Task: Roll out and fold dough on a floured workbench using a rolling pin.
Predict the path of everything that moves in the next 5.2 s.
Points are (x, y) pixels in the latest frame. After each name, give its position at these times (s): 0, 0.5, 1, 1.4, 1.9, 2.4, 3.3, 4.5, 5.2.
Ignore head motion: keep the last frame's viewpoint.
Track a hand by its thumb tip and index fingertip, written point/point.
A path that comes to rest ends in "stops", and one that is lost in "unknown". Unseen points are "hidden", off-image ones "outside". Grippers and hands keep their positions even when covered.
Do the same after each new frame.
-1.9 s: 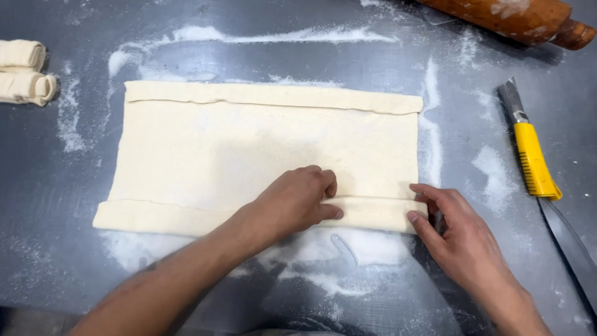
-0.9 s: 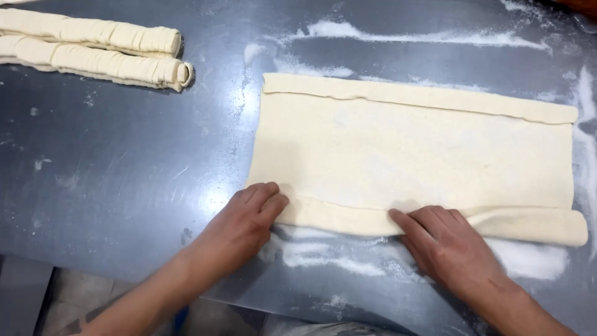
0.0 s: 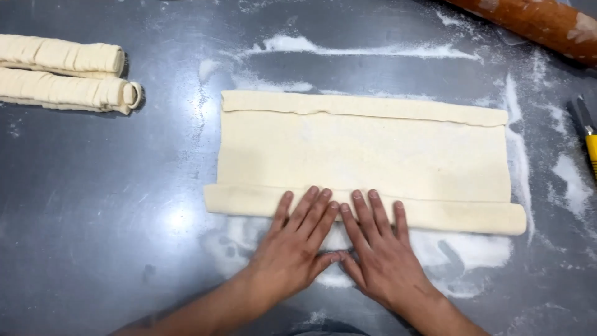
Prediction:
long folded sheet of dough: (364, 161) (363, 158) (403, 164) (353, 161) (346, 139) (343, 142) (353, 158) (359, 165) (372, 168)
left hand: (338, 258)/(337, 208) (435, 254)/(423, 205) (305, 222)/(304, 195) (193, 204)/(192, 172) (221, 84)/(220, 66) (209, 97)/(215, 96) (284, 85)/(290, 60) (367, 114)/(369, 107) (321, 129)/(323, 101)
right hand: (347, 257)/(350, 209) (468, 245)/(473, 201) (494, 239)/(500, 209) (249, 240)/(243, 193) (270, 97)/(273, 71) (279, 105)/(281, 97) (339, 109)/(337, 90) (456, 120)/(445, 101) (478, 168)/(474, 140)

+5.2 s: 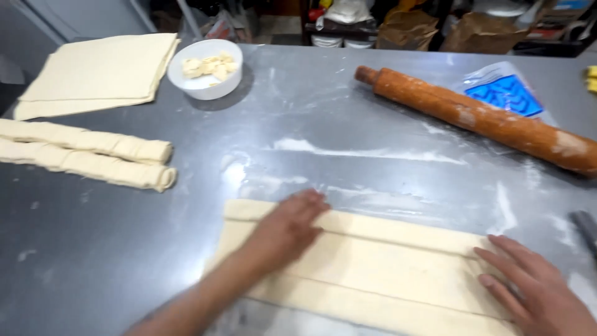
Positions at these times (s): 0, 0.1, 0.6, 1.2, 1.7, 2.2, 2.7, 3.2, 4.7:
long folded sheet of dough: (368, 271) (366, 270) (339, 265) (350, 269) (353, 269) (336, 273) (347, 279) (346, 274) (330, 281)
left hand: (316, 232)/(320, 206) (263, 222)/(269, 198) (268, 239)/(282, 207) (344, 252)/(349, 218) (247, 201)/(254, 184) (232, 225)/(244, 214) (315, 251)/(311, 222) (406, 257)/(416, 239) (216, 284)/(231, 261)
right hand: (482, 279)/(475, 247) (485, 276)/(484, 245) (325, 241)/(326, 207) (449, 256)/(445, 223) (343, 233)/(342, 205) (292, 236)/(296, 216) (363, 253)/(354, 234) (466, 275)/(454, 247) (277, 290)/(271, 262)

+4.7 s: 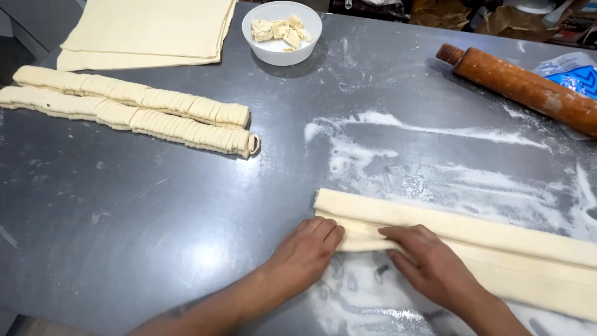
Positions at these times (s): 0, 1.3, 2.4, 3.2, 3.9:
long folded sheet of dough: (462, 250) (452, 248) (429, 242) stops
left hand: (325, 251)/(340, 229) (330, 219)/(328, 221) (481, 278)/(490, 262) (522, 262)/(489, 244) (543, 251)/(517, 234)
right hand: (392, 258)/(382, 231) (413, 246)/(408, 242) (562, 313)/(555, 279) (592, 289)/(588, 267) (547, 310)/(548, 268)

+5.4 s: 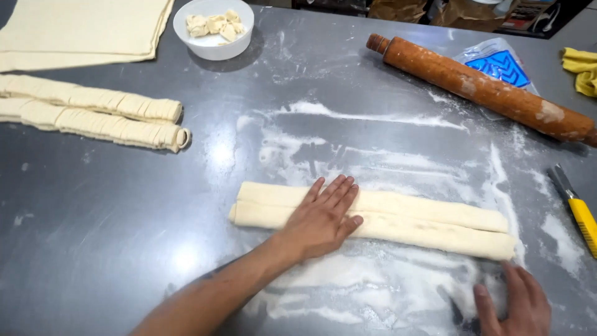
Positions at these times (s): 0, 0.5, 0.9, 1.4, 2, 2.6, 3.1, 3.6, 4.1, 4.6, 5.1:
long folded sheet of dough: (371, 217) (373, 213) (373, 213) (373, 213) (382, 219) (369, 211) (405, 229) (373, 224) (389, 217) (367, 213) (367, 213)
wooden rolling pin: (485, 91) (485, 91) (485, 91) (485, 91) (485, 91) (485, 91) (485, 91) (485, 91) (485, 91) (480, 97) (343, 213)
left hand: (355, 216)/(351, 184) (310, 281)/(283, 246) (285, 269)/(296, 241) (222, 294)/(236, 286) (284, 210)/(268, 181) (520, 250)/(503, 209) (299, 204)/(285, 180) (374, 221)/(371, 195) (271, 209)/(262, 187) (203, 280)/(191, 256) (269, 207)/(263, 174)
right hand: (470, 289)/(498, 267) (352, 298)/(377, 251) (345, 292)/(358, 261) (438, 216)/(448, 225) (483, 207)/(480, 216) (545, 219)/(543, 224) (468, 168)/(468, 137) (379, 250)/(389, 197) (465, 143)/(486, 103) (481, 122)/(500, 89) (361, 243)/(365, 192)

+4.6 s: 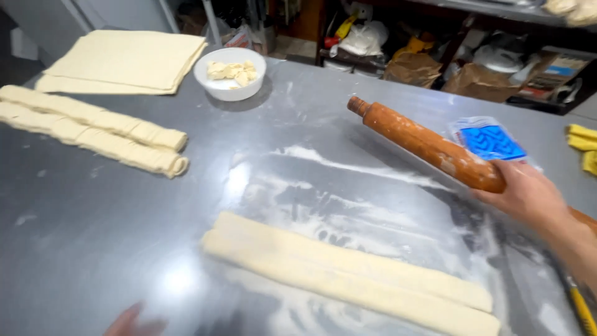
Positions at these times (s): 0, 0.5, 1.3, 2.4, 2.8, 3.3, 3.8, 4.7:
wooden rolling pin: (471, 170) (323, 274) (324, 271) (382, 265) (384, 308) (327, 256) (335, 246) (309, 268)
left hand: (176, 315)/(170, 288) (246, 255)/(246, 221) (262, 221)/(258, 189) (324, 220)/(309, 189) (300, 304)/(289, 247) (251, 209)/(239, 186) (255, 180)/(245, 161) (244, 286)/(238, 230)
right hand: (472, 194)/(492, 164) (334, 304)/(346, 250) (340, 267)/(371, 228) (426, 261)/(446, 226) outside/(443, 280) (351, 255)/(368, 211) (364, 222)/(383, 191) (364, 321)/(370, 277)

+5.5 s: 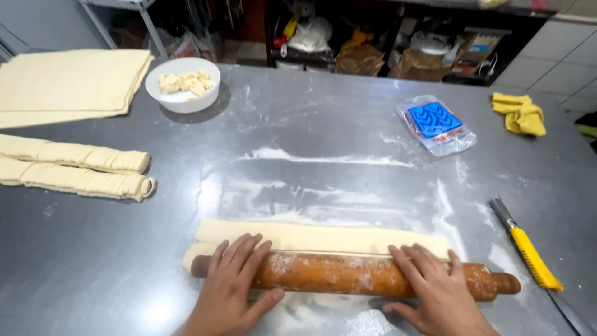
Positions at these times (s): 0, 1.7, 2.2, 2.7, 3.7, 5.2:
long folded sheet of dough: (322, 250) (322, 250) (322, 250) (322, 250) (313, 256) (320, 278)
wooden rolling pin: (354, 275) hidden hidden (357, 106) (349, 159) (349, 159)
right hand: (385, 297)/(395, 239) (334, 291)/(385, 242) (368, 255)/(396, 203) (369, 146)/(387, 105) (209, 252)/(214, 220) (399, 275)/(374, 241)

